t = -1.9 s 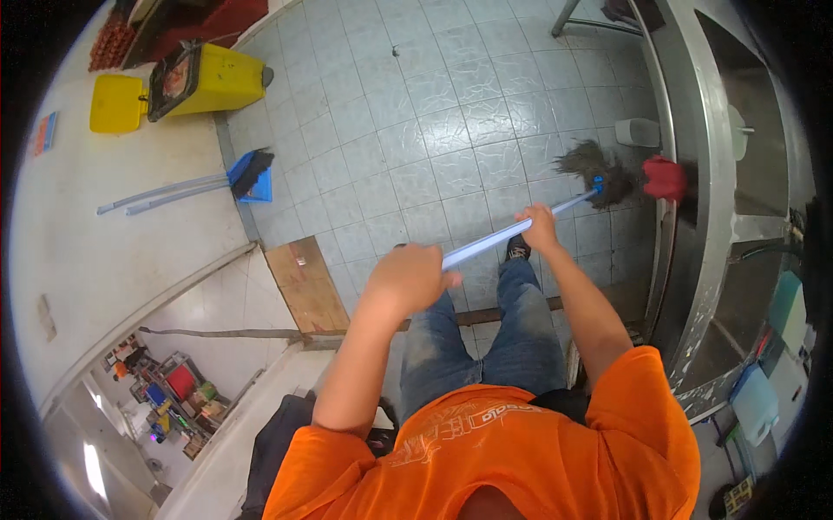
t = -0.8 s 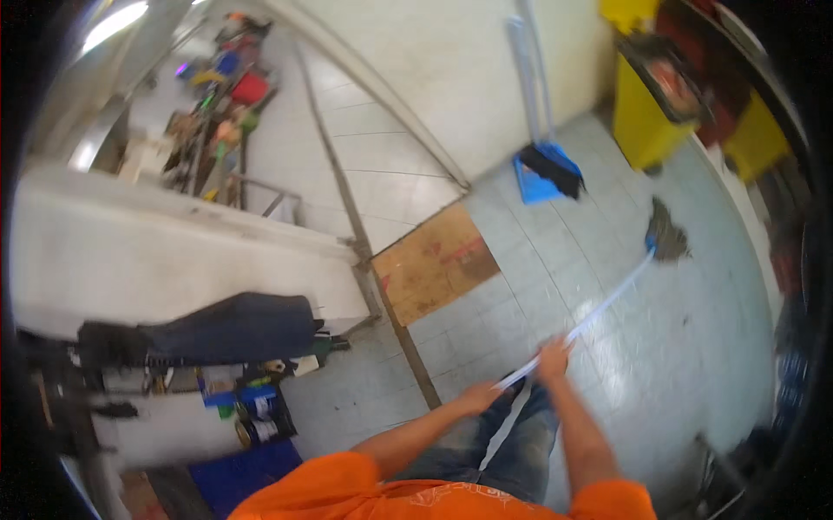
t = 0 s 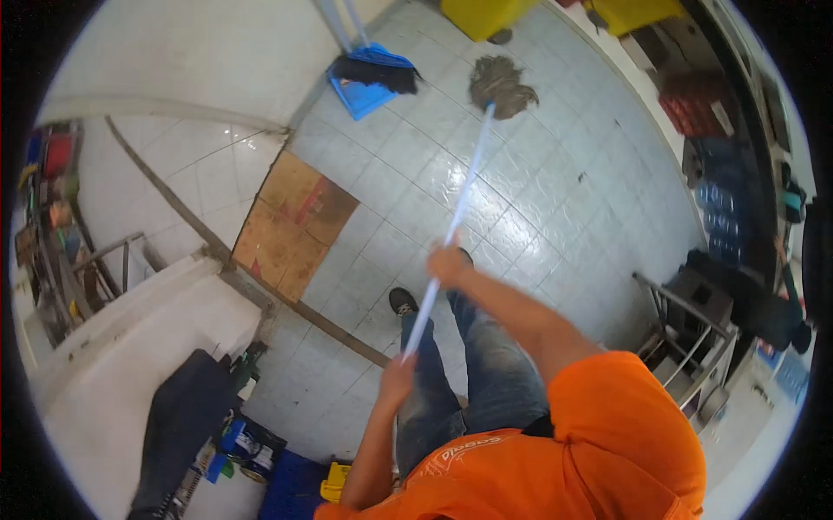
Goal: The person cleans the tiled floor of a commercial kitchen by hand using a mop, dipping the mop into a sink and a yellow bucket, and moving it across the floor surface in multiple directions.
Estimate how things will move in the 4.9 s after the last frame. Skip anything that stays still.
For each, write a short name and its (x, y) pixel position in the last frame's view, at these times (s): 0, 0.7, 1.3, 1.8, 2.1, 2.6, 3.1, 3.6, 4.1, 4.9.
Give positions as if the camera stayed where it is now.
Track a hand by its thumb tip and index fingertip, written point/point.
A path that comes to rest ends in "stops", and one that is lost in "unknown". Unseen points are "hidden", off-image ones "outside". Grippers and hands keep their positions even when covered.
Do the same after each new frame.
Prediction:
string mop with light blue handle: (459, 214) (446, 194) (339, 326) (562, 192) (490, 263) (582, 251) (418, 311) (561, 295) (457, 358) (422, 368)
left hand: (413, 356)/(410, 361) (420, 333)/(414, 352) (275, 488)/(260, 493) (526, 269)/(509, 275) (396, 419)/(381, 412) (508, 301)/(493, 306) (321, 428)/(311, 430) (498, 344)/(489, 338) (354, 455)/(343, 455) (334, 495)/(311, 501)
right hand: (438, 273)/(439, 270) (436, 226)/(433, 223) (312, 391)/(310, 392) (549, 187)/(548, 186) (448, 304)/(450, 302) (538, 259)/(536, 262) (359, 377)/(359, 373) (529, 289)/(530, 282) (405, 393)/(404, 390) (373, 417)/(369, 413)

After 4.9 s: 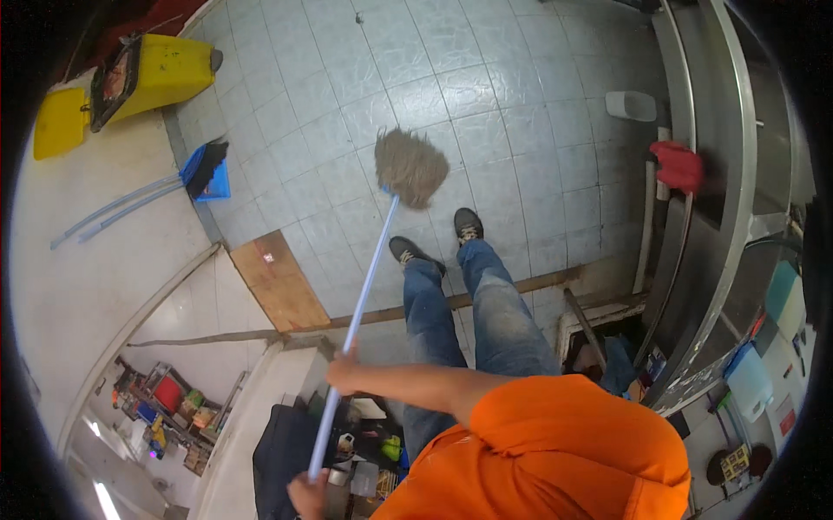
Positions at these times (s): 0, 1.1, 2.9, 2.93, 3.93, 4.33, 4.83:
string mop with light blue handle: (361, 312) (308, 371) (375, 335) (382, 344) (379, 411) (348, 345) (413, 411)
left hand: (324, 468)/(313, 478) (289, 487)/(274, 485) (403, 457)/(408, 463) (406, 465)/(410, 473) (407, 502)/(411, 510) (404, 418)/(409, 417) (422, 499)/(418, 504)
right hand: (345, 383)/(344, 381) (304, 385)/(305, 381) (387, 349)/(389, 344) (391, 370)/(392, 366) (393, 444)/(393, 443) (361, 339)/(362, 337) (423, 442)/(422, 440)

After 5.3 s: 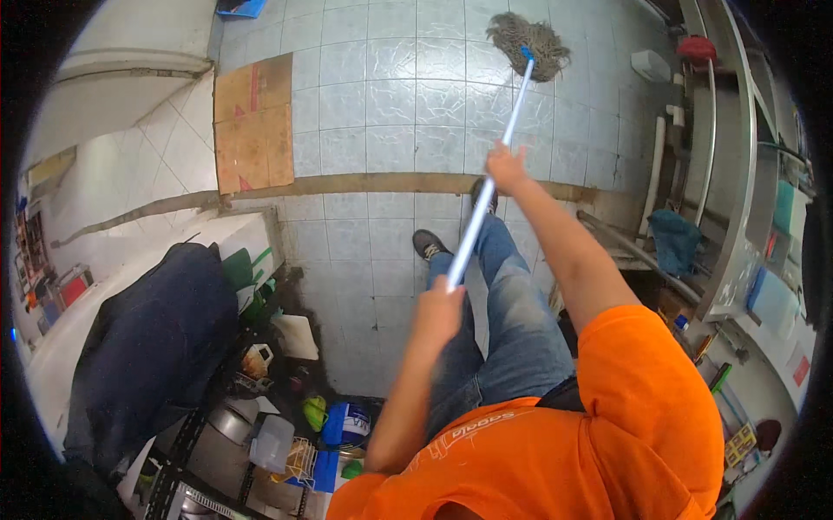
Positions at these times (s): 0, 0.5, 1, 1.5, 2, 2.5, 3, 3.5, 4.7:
string mop with light blue handle: (502, 149) (313, 222) (606, 212) (508, 190) (572, 209) (534, 207) (433, 217) (654, 172) (517, 375)
left hand: (452, 287)/(439, 290) (309, 407)/(277, 402) (586, 280)/(563, 271) (496, 383)/(473, 376) (552, 333)/(529, 317) (484, 341)/(454, 340) (502, 383)/(481, 385) (656, 263)/(653, 234) (500, 385)/(503, 374)
right hand: (488, 175)/(485, 169) (288, 243)/(287, 241) (573, 205)/(571, 201) (440, 199)/(443, 194) (527, 207)/(527, 204) (480, 213)/(483, 211) (380, 238)/(373, 237) (612, 152)/(610, 153) (491, 341)/(492, 338)

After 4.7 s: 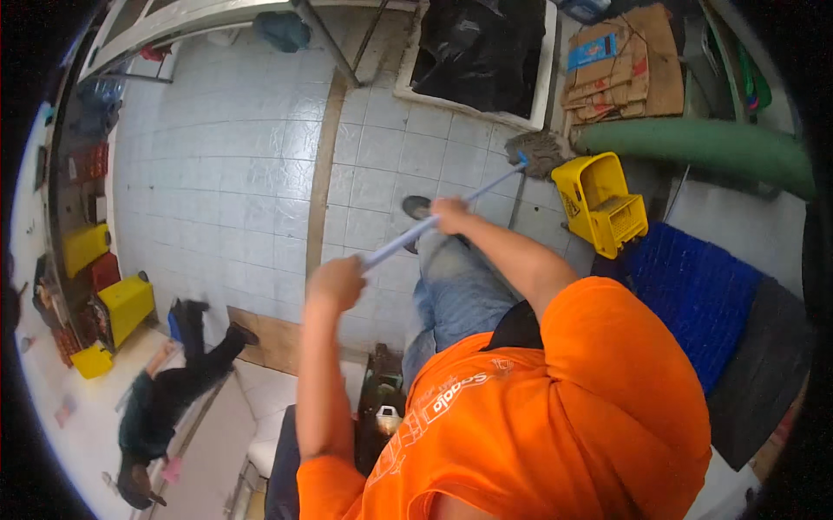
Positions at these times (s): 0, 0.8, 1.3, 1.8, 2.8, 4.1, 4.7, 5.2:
string mop with light blue handle: (453, 212) (466, 292) (452, 291) (295, 322) (273, 285) (428, 310) (502, 364) (542, 398)
left hand: (359, 280)/(354, 271) (421, 367)/(416, 357) (366, 359)/(352, 347) (249, 413)/(241, 412) (204, 380)/(192, 380) (466, 301)/(480, 294) (569, 386)/(580, 388) (592, 449)/(593, 453)
right hand: (433, 224)/(432, 221) (446, 278)/(442, 270) (424, 286)/(422, 285) (293, 312)/(295, 309) (267, 278)/(263, 276) (397, 284)/(401, 283) (488, 322)/(493, 326) (528, 349)/(529, 351)

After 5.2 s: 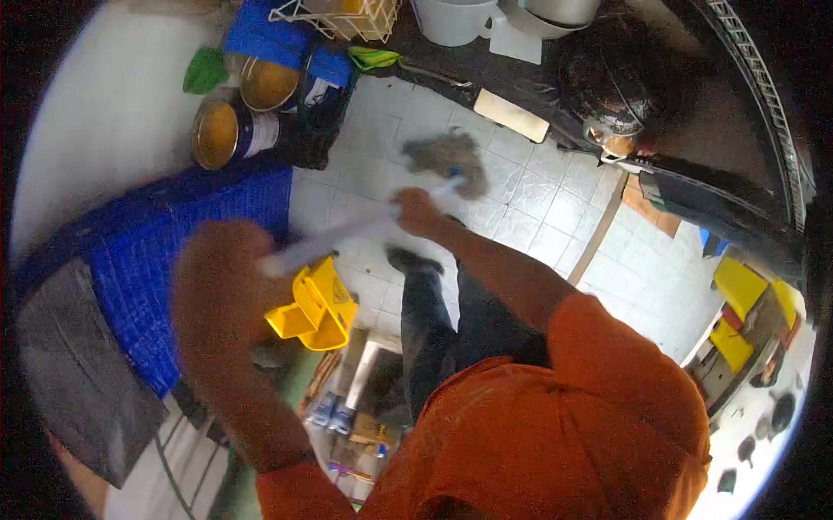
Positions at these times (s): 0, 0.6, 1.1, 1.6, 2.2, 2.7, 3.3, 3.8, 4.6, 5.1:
string mop with light blue handle: (391, 214) (442, 164) (390, 126) (520, 246) (408, 243) (456, 288) (487, 277) (385, 170) (408, 298) (291, 473)
left hand: (275, 267)/(260, 251) (322, 145)/(312, 141) (199, 139)/(187, 116) (413, 250)/(411, 236) (264, 245)/(248, 228) (343, 287)/(331, 277) (386, 286)/(375, 296) (204, 121)/(199, 108) (352, 275)/(367, 268) (430, 276)/(449, 274)
right hand: (399, 212)/(394, 197) (432, 171)/(437, 165) (352, 121)/(355, 115) (486, 234)/(491, 235) (345, 225)/(345, 217) (416, 263)/(416, 265) (453, 253)/(451, 252) (316, 148)/(319, 141) (392, 253)/(398, 249) (283, 513)/(277, 493)

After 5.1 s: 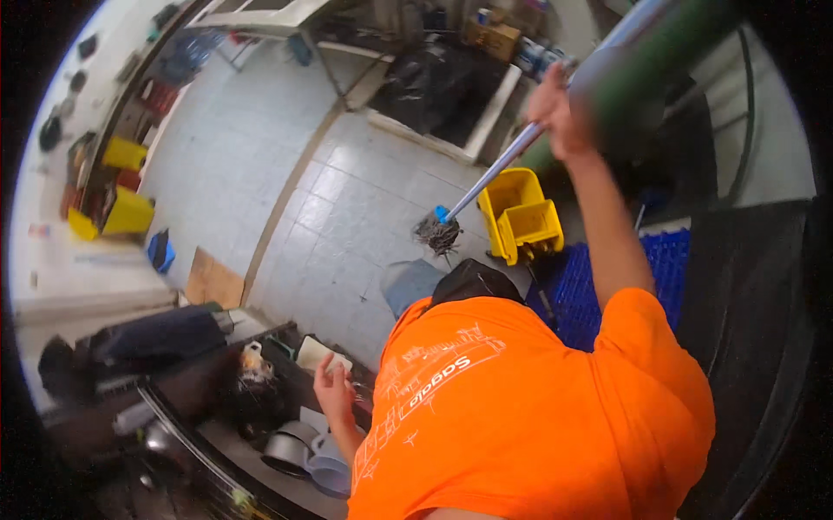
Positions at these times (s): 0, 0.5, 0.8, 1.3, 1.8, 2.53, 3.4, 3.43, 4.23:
string mop with light blue handle: (514, 149) (646, 167) (633, 193) hidden hidden hidden hidden hidden hidden
left hand: (340, 361)/(333, 351) (333, 247)/(329, 231) (304, 311)/(305, 312) (307, 323)/(310, 326) (214, 255)/(219, 259) (188, 193)/(194, 205) (155, 121)/(157, 123) (155, 117)/(157, 119) (163, 117)/(164, 122)

